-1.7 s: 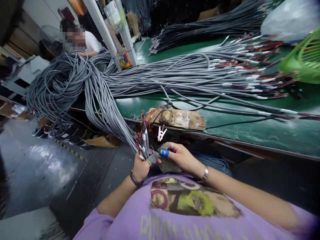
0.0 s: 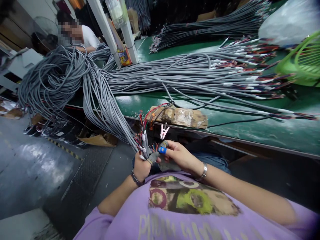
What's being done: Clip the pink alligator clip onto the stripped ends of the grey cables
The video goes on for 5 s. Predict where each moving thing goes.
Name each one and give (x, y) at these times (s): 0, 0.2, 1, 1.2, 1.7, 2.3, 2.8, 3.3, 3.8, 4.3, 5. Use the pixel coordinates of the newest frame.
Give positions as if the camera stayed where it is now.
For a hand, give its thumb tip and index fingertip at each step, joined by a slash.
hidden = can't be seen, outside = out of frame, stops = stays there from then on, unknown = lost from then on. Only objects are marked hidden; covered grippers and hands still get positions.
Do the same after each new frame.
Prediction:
left hand: (159, 153)/(159, 159) (155, 150)/(156, 155) (157, 149)/(158, 156) (158, 149)/(160, 157) (159, 151)/(160, 158) (160, 154)/(160, 159) (158, 150)/(159, 157) (160, 146)/(160, 153) (164, 145)/(164, 153) (163, 146)/(163, 154) (161, 145)/(163, 153)
right hand: (157, 150)/(162, 152) (160, 150)/(165, 153) (159, 146)/(163, 149) (157, 145)/(157, 147) (156, 145)/(158, 150) (152, 151)/(159, 152) (157, 146)/(161, 149) (169, 128)/(164, 137) (167, 123)/(161, 131) (170, 122)/(162, 132) (166, 124)/(162, 129)

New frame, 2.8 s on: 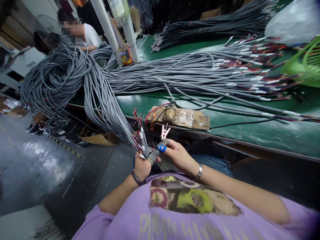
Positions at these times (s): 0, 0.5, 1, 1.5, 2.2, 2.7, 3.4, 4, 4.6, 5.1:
left hand: (159, 151)/(160, 158) (160, 146)/(161, 153) (165, 145)/(165, 153) (164, 147)/(163, 155) (162, 146)/(164, 153) (160, 149)/(161, 156) (162, 149)/(163, 156) (166, 147)/(166, 154) (164, 149)/(164, 156) (163, 148)/(164, 155)
right hand: (158, 146)/(162, 149) (170, 129)/(165, 138) (168, 123)/(162, 132) (172, 122)/(163, 132) (167, 124)/(163, 129) (170, 135)/(162, 142) (163, 146)/(165, 149) (168, 126)/(164, 133) (172, 123)/(164, 134) (168, 126)/(164, 134)

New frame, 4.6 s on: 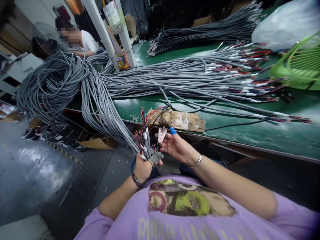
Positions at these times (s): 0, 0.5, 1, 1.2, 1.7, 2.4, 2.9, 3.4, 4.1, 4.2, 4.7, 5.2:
right hand: (169, 126)/(161, 137) (164, 130)/(160, 137) (165, 129)/(160, 136) (168, 129)/(161, 141) (159, 151)/(162, 155) (166, 132)/(162, 139) (163, 128)/(159, 135) (163, 129)/(160, 135) (164, 127)/(159, 132) (164, 126)/(159, 133) (165, 127)/(159, 133) (163, 129)/(160, 133)

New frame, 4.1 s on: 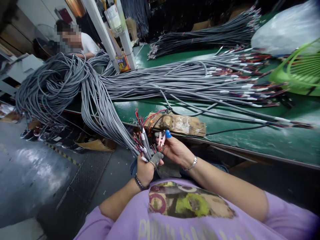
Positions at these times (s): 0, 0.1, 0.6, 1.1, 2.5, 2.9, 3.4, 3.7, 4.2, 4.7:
right hand: (164, 130)/(160, 136) (164, 130)/(160, 136) (165, 131)/(159, 137) (163, 133)/(160, 136) (161, 153)/(166, 156) (165, 135)/(162, 142) (165, 130)/(158, 137) (165, 130)/(158, 136) (165, 131)/(159, 138) (163, 132)/(159, 137)

